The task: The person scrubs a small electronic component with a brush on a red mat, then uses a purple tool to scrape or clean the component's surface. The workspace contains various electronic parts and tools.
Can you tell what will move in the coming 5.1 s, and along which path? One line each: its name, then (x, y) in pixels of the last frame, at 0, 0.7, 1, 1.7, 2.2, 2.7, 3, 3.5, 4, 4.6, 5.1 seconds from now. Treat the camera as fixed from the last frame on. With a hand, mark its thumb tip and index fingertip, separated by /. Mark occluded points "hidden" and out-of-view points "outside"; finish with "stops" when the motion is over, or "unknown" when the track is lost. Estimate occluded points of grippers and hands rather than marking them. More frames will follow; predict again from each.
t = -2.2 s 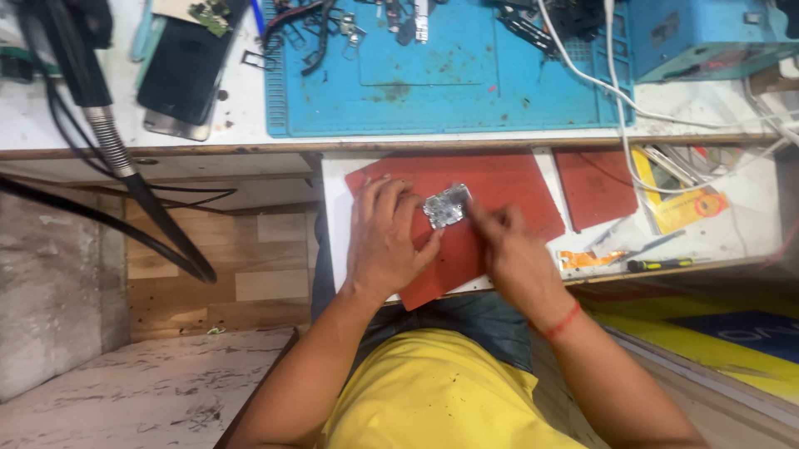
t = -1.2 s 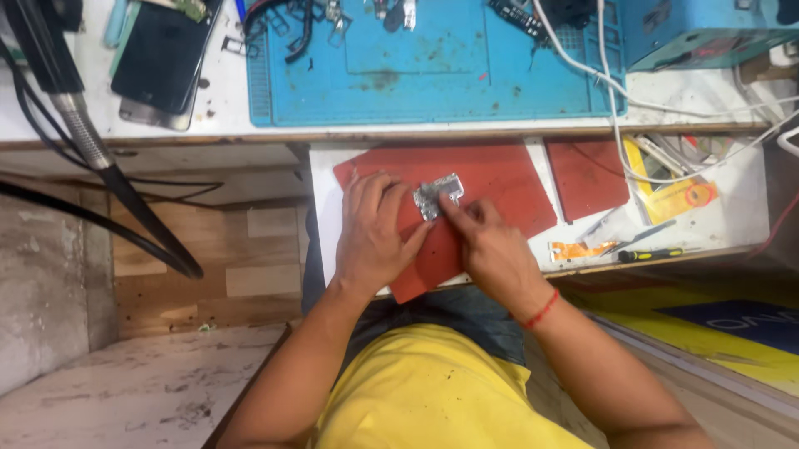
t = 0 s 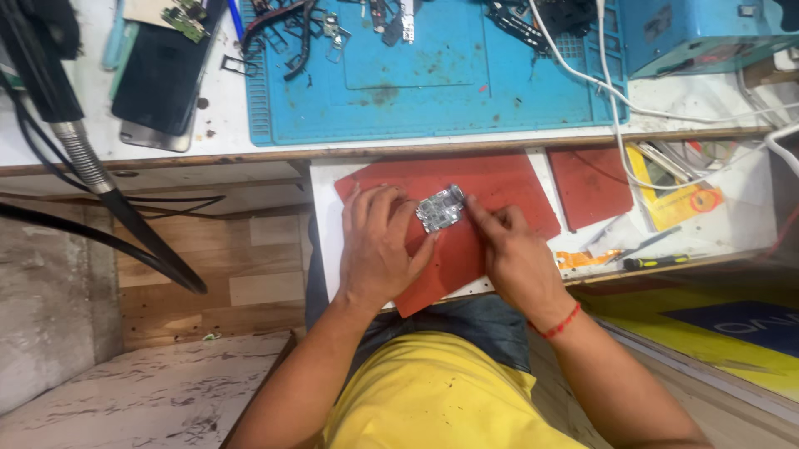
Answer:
small cleaning brush: (459, 195) (439, 209) (434, 223) (431, 215) (434, 218) (432, 214) (430, 216) (432, 214) (438, 215) (458, 181) (447, 201)
right hand: (490, 243)/(470, 205) (478, 250)/(452, 210) (486, 254)/(451, 211) (475, 255)/(439, 215) (475, 253)/(443, 215) (471, 251)/(440, 215) (472, 247)/(441, 213) (477, 251)/(443, 215) (478, 250)/(446, 214) (490, 232)/(468, 193) (480, 236)/(456, 204)

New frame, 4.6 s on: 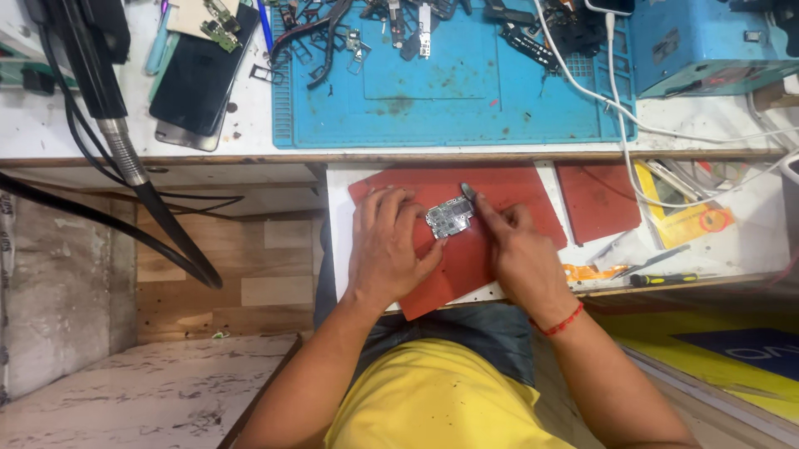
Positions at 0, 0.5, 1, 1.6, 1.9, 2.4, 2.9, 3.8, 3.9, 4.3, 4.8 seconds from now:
small cleaning brush: (469, 192) (458, 211) (462, 213) (460, 220) (443, 228) (452, 225) (455, 218) (449, 231) (467, 207) (447, 229) (439, 226)
right hand: (498, 244)/(479, 204) (489, 247)/(466, 214) (492, 250)/(469, 216) (493, 257)/(465, 221) (481, 266)/(451, 228) (488, 262)/(456, 221) (486, 259)/(457, 220) (484, 267)/(454, 226) (498, 253)/(477, 212) (487, 266)/(453, 227) (483, 266)/(447, 225)

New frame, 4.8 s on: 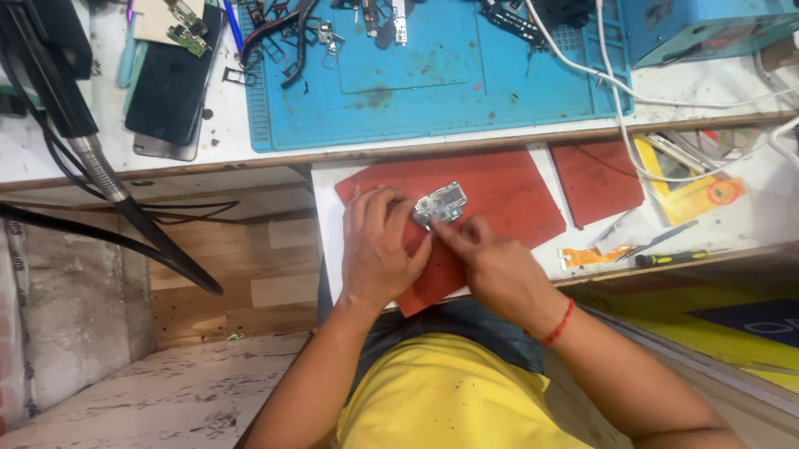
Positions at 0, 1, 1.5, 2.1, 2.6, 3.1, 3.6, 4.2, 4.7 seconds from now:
small silver circuit board: (441, 205) (437, 206) (440, 207) (438, 207) (436, 204) (439, 200) (431, 214) (405, 231) (405, 231)
small cleaning brush: (427, 217) (433, 218) (441, 203) (442, 206) (436, 208) (433, 210) (442, 195) (427, 186) (445, 196)
left hand: (428, 238)/(411, 203) (430, 235)/(411, 199) (445, 234)/(411, 201) (441, 236)/(406, 202) (425, 227)/(406, 194) (429, 230)/(410, 189) (430, 233)/(412, 201) (425, 251)/(385, 209) (533, 338)/(499, 265)
right hand: (476, 255)/(436, 215) (475, 249)/(436, 210) (475, 238)/(447, 200) (484, 242)/(449, 202) (479, 244)/(447, 205) (475, 244)/(437, 206) (477, 231)/(450, 195) (462, 218)/(443, 189) (463, 240)/(451, 197)

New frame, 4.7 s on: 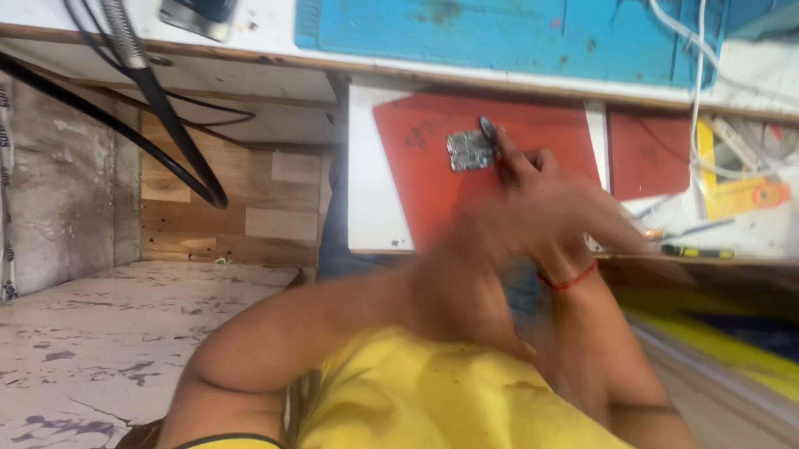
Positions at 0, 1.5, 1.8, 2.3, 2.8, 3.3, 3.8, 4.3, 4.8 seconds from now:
small silver circuit board: (471, 150) (478, 130) (484, 126) (484, 127) (483, 127) (476, 131) (476, 123) (480, 121) (479, 129)
small cleaning brush: (489, 130) (475, 143) (467, 144) (471, 146) (474, 139) (480, 111) (490, 110) (499, 115) (490, 116)
left hand: (579, 279)/(566, 193) (455, 167)/(442, 126) (456, 166)/(444, 124) (456, 167)/(443, 123) (456, 165)/(445, 123) (454, 166)/(443, 120) (456, 163)/(446, 120) (457, 161)/(446, 121) (454, 167)/(447, 124)
right hand: (495, 182)/(496, 131) (511, 189)/(483, 143) (503, 190)/(475, 144) (508, 191)/(477, 147) (510, 189)/(481, 141) (511, 167)/(491, 123) (522, 170)/(503, 120) (525, 181)/(511, 132) (514, 190)/(503, 128)

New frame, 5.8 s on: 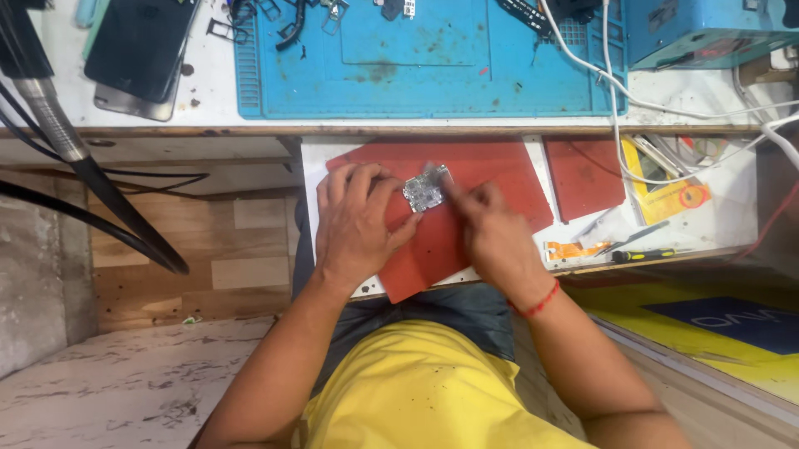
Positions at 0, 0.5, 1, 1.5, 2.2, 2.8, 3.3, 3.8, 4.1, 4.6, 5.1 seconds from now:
small cleaning brush: (436, 175) (435, 170) (438, 163) (445, 165) (437, 179) (428, 185) (417, 194) (420, 195) (419, 191) (417, 201) (419, 199)
right hand: (473, 222)/(443, 182) (471, 221)/(445, 179) (470, 217)/(448, 174) (473, 215)/(452, 180) (472, 225)/(445, 187) (470, 225)/(435, 185) (461, 231)/(426, 192) (462, 234)/(430, 196) (455, 231)/(426, 195) stops

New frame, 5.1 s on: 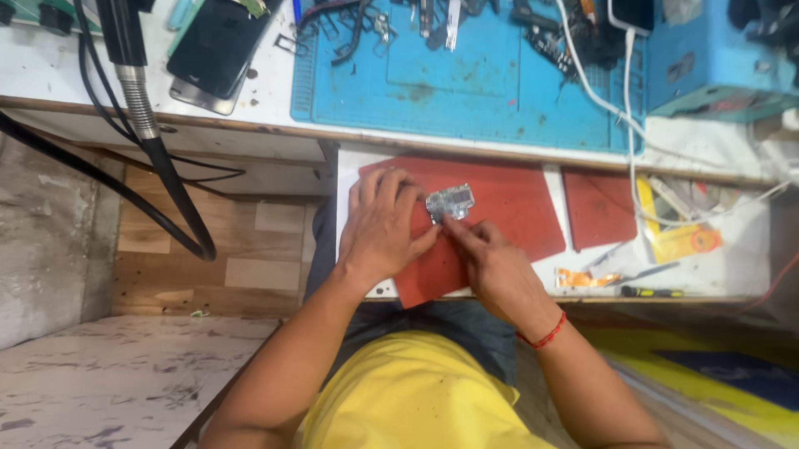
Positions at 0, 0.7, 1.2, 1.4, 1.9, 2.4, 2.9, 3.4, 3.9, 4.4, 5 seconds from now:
small cleaning brush: (439, 213) (461, 199) (456, 204) (461, 186) (458, 189) (462, 194) (471, 193) (468, 186) (460, 185) (466, 186) (449, 208)
right hand: (471, 251)/(447, 214) (487, 245)/(468, 201) (486, 247)/(463, 207) (486, 238)/(467, 199) (481, 236)/(466, 197) (485, 242)/(474, 202) (496, 243)/(480, 206) (491, 237)/(476, 199) (487, 234)/(470, 196) (492, 234)/(473, 198) (481, 244)/(459, 208)

